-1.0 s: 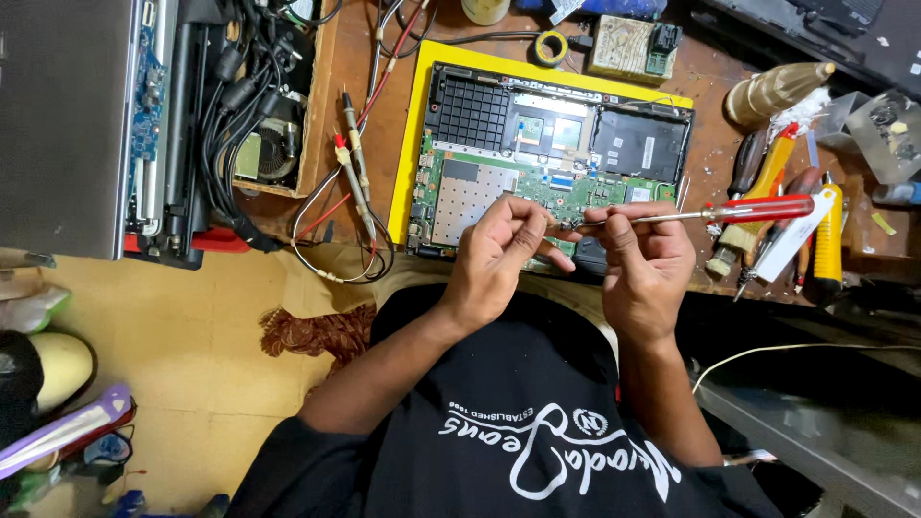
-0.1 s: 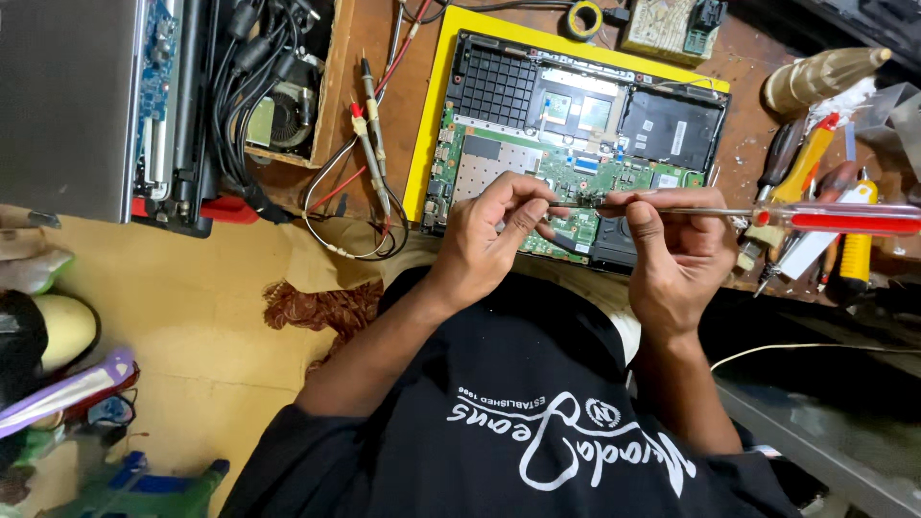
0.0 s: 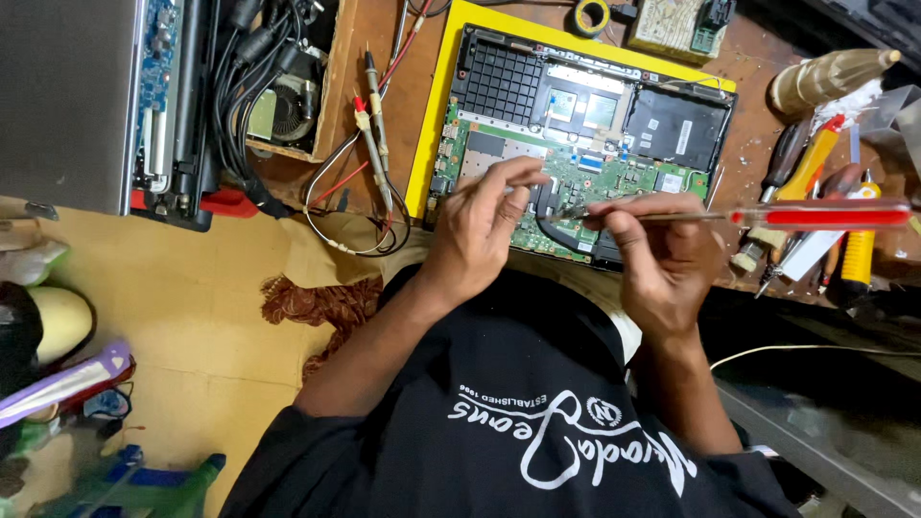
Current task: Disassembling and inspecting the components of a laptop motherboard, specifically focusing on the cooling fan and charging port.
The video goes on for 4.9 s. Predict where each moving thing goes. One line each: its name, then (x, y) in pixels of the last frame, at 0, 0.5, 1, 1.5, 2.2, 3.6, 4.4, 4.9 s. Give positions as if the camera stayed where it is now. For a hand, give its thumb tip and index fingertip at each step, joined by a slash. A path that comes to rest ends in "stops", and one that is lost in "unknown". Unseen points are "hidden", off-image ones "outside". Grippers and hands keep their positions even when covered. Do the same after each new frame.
red-handled screwdriver: (741, 216) (613, 221) (557, 246) (559, 265) (547, 259) (717, 137) (717, 150) (721, 150)
left hand: (518, 181)/(542, 162) (481, 187)/(512, 175) (526, 249)/(519, 248) (531, 291)/(552, 240) (543, 271)/(536, 265) (666, 202)/(654, 155) (633, 182)/(618, 151) (578, 189)/(564, 157)
right hand: (607, 213)/(617, 212) (529, 234)/(530, 232) (504, 245)/(532, 251) (536, 279)/(571, 246) (518, 276)/(553, 239) (751, 203)/(748, 185) (714, 210)/(732, 192) (646, 184)/(655, 171)

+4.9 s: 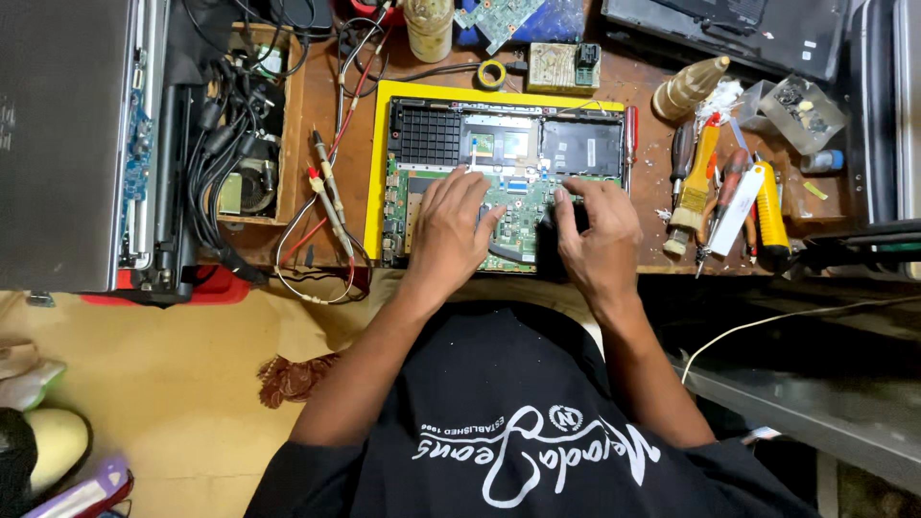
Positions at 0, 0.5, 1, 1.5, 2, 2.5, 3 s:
left hand: (503, 207)/(489, 185) (530, 171)/(526, 147) (524, 157)/(534, 135) (524, 147)/(537, 128) (531, 144)/(537, 123) (643, 73)/(647, 66) outside
right hand: (557, 192)/(562, 180) (561, 125)/(569, 107) (544, 156)/(544, 150) (549, 150)/(552, 142) (571, 136)/(572, 129) (787, 58)/(790, 55) (754, 21)/(754, 24)

